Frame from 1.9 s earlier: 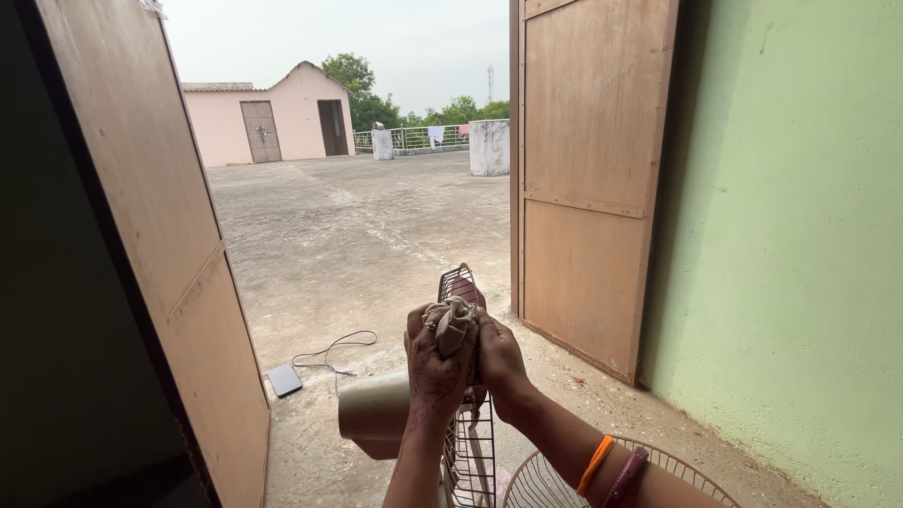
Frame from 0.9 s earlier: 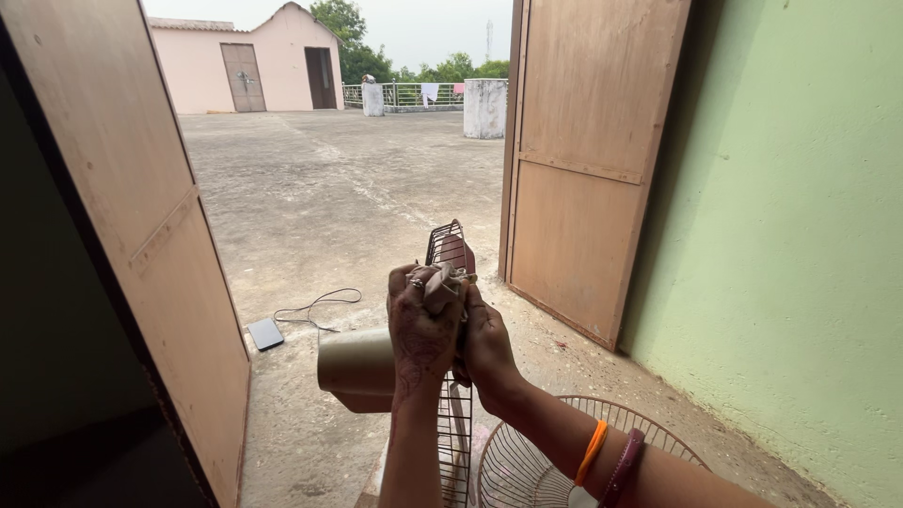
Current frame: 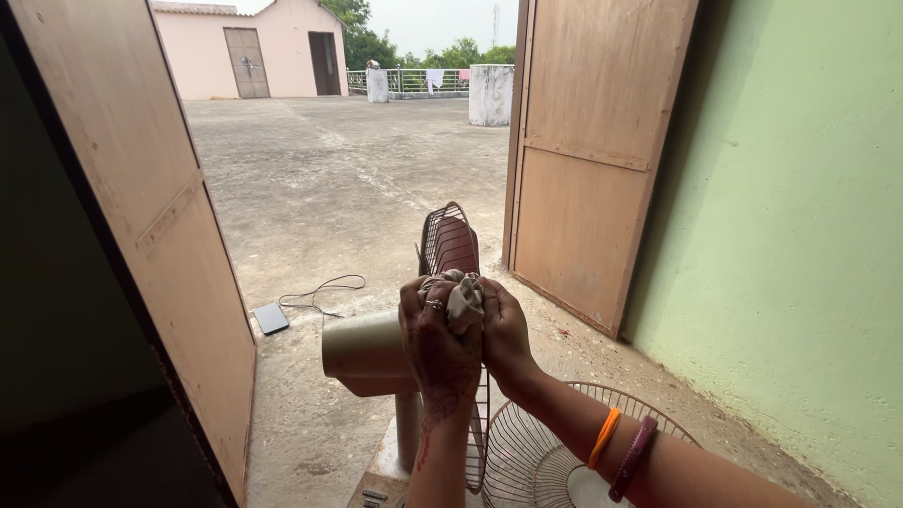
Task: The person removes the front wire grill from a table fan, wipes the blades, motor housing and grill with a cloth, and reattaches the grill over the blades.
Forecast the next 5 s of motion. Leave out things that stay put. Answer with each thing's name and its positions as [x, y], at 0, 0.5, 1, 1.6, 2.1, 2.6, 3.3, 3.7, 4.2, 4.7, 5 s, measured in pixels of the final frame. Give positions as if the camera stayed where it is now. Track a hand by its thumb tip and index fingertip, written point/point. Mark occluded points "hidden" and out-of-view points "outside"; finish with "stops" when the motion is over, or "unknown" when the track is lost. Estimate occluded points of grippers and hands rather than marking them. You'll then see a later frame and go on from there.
crumpled grey cloth: [461, 301] [418, 353] [468, 320] [446, 327] [432, 350] [480, 332] [431, 362] [475, 336] [427, 346] [475, 366] [468, 361]
left hand: [477, 296]/[452, 279] [432, 333]/[414, 337] [488, 319]/[462, 308] [465, 323]/[447, 318] [453, 357]/[418, 346] [495, 324]/[475, 320] [440, 349]/[426, 350] [488, 326]/[468, 324] [434, 339]/[421, 338] [487, 360]/[465, 352] [479, 354]/[460, 349]
right hand: [487, 283]/[465, 285] [490, 281]/[475, 299] [492, 292]/[470, 312] [494, 299]/[478, 331] [502, 297]/[495, 335] [507, 300]/[480, 320] [501, 322]/[492, 356] [512, 313]/[473, 335] [499, 321]/[503, 360] [491, 325]/[465, 348] [489, 322]/[474, 351]

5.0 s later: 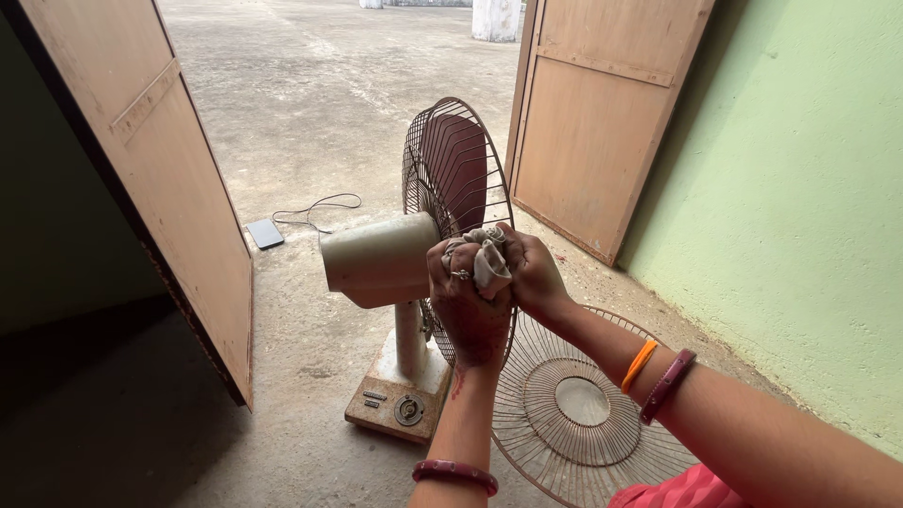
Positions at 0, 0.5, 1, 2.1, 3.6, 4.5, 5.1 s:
crumpled grey cloth: [484, 262] [431, 255] [426, 285] [434, 286] [453, 256] [471, 252] [445, 235]
table fan with maroon blades: [422, 254] [427, 245] [430, 245] [438, 230] [429, 241] stops
left hand: [496, 256]/[476, 250] [450, 245]/[437, 247] [430, 275]/[426, 278] [446, 277]/[442, 285] [474, 248]/[455, 240] [491, 249]/[466, 242] [450, 225]/[426, 222]
right hand: [507, 226]/[487, 257] [497, 227]/[495, 266] [498, 226]/[498, 267] [517, 215]/[511, 254] [506, 218]/[505, 261] [503, 220]/[493, 259] [498, 225]/[462, 265]

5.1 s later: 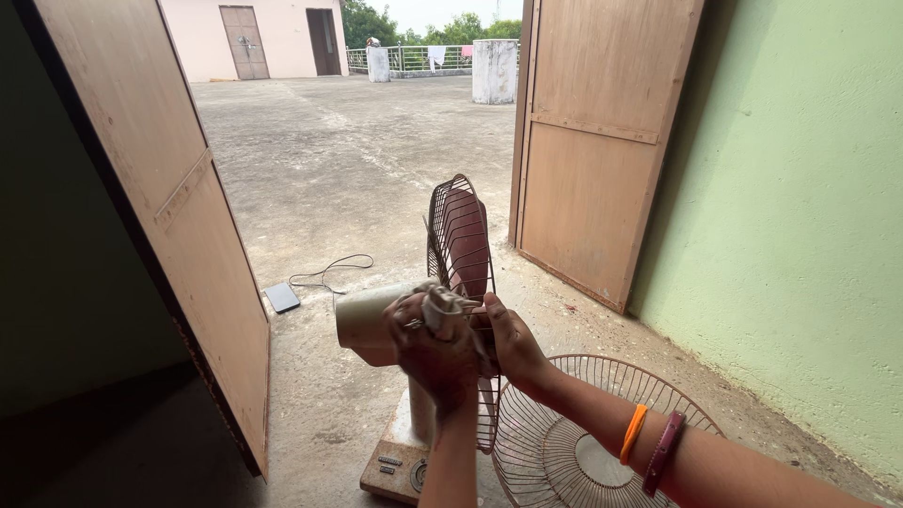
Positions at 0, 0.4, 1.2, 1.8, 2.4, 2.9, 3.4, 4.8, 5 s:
crumpled grey cloth: [443, 309] [462, 338] [454, 315] [489, 335] [402, 342] [484, 271] [512, 267] [478, 316] [481, 337]
left hand: [447, 299]/[424, 298] [478, 328]/[451, 328] [475, 312]/[433, 300] [505, 326]/[482, 308] [419, 356]/[402, 344] [508, 287]/[460, 256] [447, 318]/[413, 267] [477, 351]/[430, 282] [496, 365]/[430, 276]
right hand: [491, 296]/[461, 335] [501, 287]/[494, 324] [491, 299]/[472, 334] [483, 321]/[463, 328] [483, 291]/[469, 341] [512, 258]/[473, 278] [519, 245]/[494, 241] [470, 296]/[447, 291] [465, 336]/[451, 311]

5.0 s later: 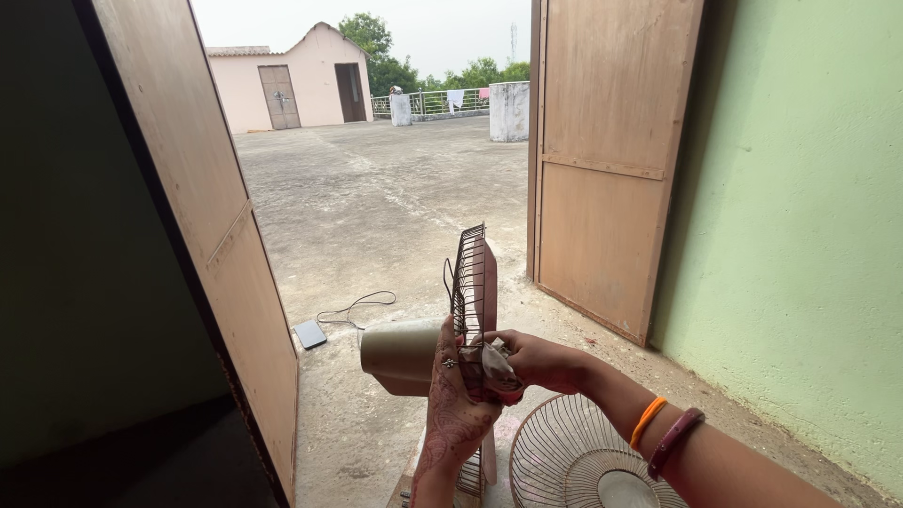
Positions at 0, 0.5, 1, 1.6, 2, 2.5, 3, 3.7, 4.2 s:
crumpled grey cloth: [495, 368] [478, 285] [444, 356] [458, 291] [412, 359] [487, 249] [417, 344] [448, 290] [505, 317]
left hand: [508, 394]/[447, 312] [481, 384]/[445, 309] [479, 363]/[427, 304] [427, 403]/[411, 319] [435, 367]/[415, 345] [403, 393]/[403, 318] [419, 353]/[402, 319] [409, 390]/[407, 328] [508, 359]/[459, 328]
right hand: [480, 367]/[467, 344] [465, 308]/[479, 272] [439, 379]/[443, 363] [460, 313]/[463, 296] [423, 393]/[405, 350] [489, 257]/[485, 250] [404, 405]/[389, 385] [436, 322]/[428, 298] [502, 318]/[504, 302]

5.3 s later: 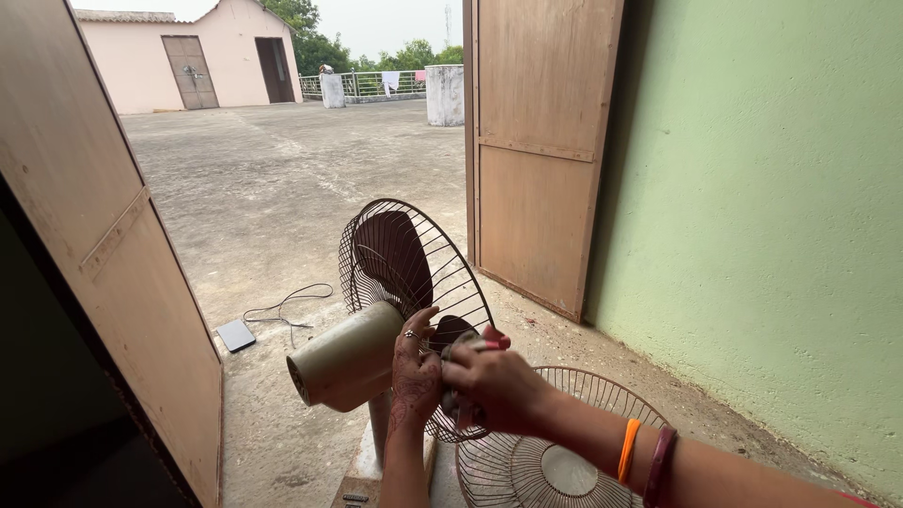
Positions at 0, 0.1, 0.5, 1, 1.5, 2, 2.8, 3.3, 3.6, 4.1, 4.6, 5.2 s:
crumpled grey cloth: [466, 370] [458, 344] [447, 346] [443, 363] [362, 333] [415, 340] [411, 313] [406, 342] [463, 330] [401, 324] [442, 336] [397, 370]
left hand: [429, 361]/[436, 309] [445, 350]/[436, 312] [429, 361]/[430, 309] [418, 331]/[410, 309] [391, 327]/[391, 306] [440, 351]/[411, 323] [426, 318]/[405, 304] [417, 348]/[399, 327] [475, 343]/[459, 324] [410, 328]/[387, 312] [456, 349]/[443, 314] [408, 379]/[395, 366]
right hand: [452, 401]/[451, 371] [448, 367]/[454, 338] [445, 378]/[449, 346] [436, 375]/[433, 353] [389, 392]/[367, 319] [458, 297]/[468, 260] [460, 300]/[446, 279] [468, 294]/[453, 275] [468, 293]/[452, 277] [464, 299]/[449, 277] [465, 301]/[451, 276] [461, 306]/[442, 298]

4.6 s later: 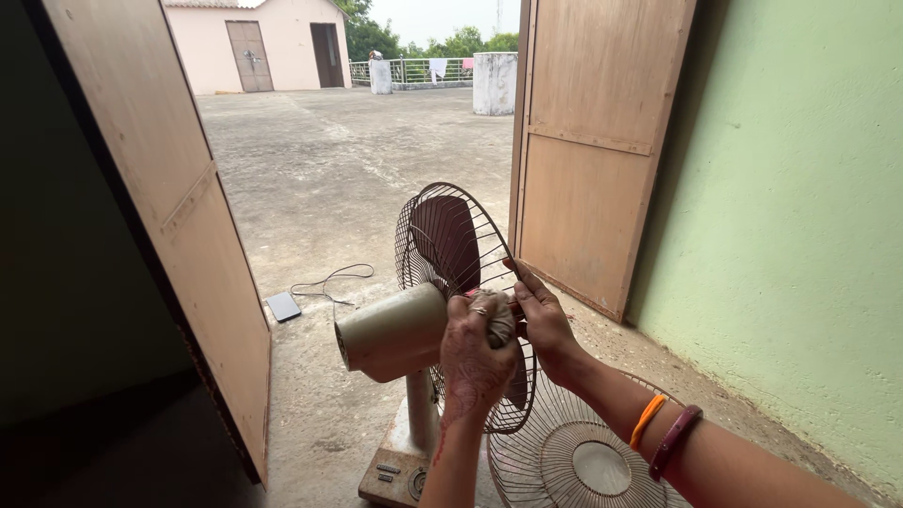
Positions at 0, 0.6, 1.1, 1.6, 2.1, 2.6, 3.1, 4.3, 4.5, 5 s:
crumpled grey cloth: [495, 317] [444, 349] [476, 353] [505, 345] [449, 348] [497, 369] [517, 362] [464, 340] [472, 325] [457, 352]
table fan with maroon blades: [433, 322] [438, 314] [437, 320] [439, 315] [455, 300] [436, 315] [438, 314] [432, 311] stops
left hand: [509, 331]/[497, 296] [454, 359]/[442, 346] [504, 362]/[486, 348] [532, 342]/[502, 337] [468, 357]/[439, 343] [523, 380]/[496, 364] [533, 363]/[514, 354] [483, 342]/[461, 330] [490, 330]/[464, 316] [477, 359]/[452, 349]
right hand: [519, 285]/[505, 260] [515, 290]/[495, 281] [524, 278]/[494, 280] [517, 287]/[491, 289] [526, 289]/[491, 295] [524, 284]/[494, 289] [526, 306]/[521, 320] [531, 311]/[524, 324] [523, 319]/[527, 324] [512, 346]/[538, 319]

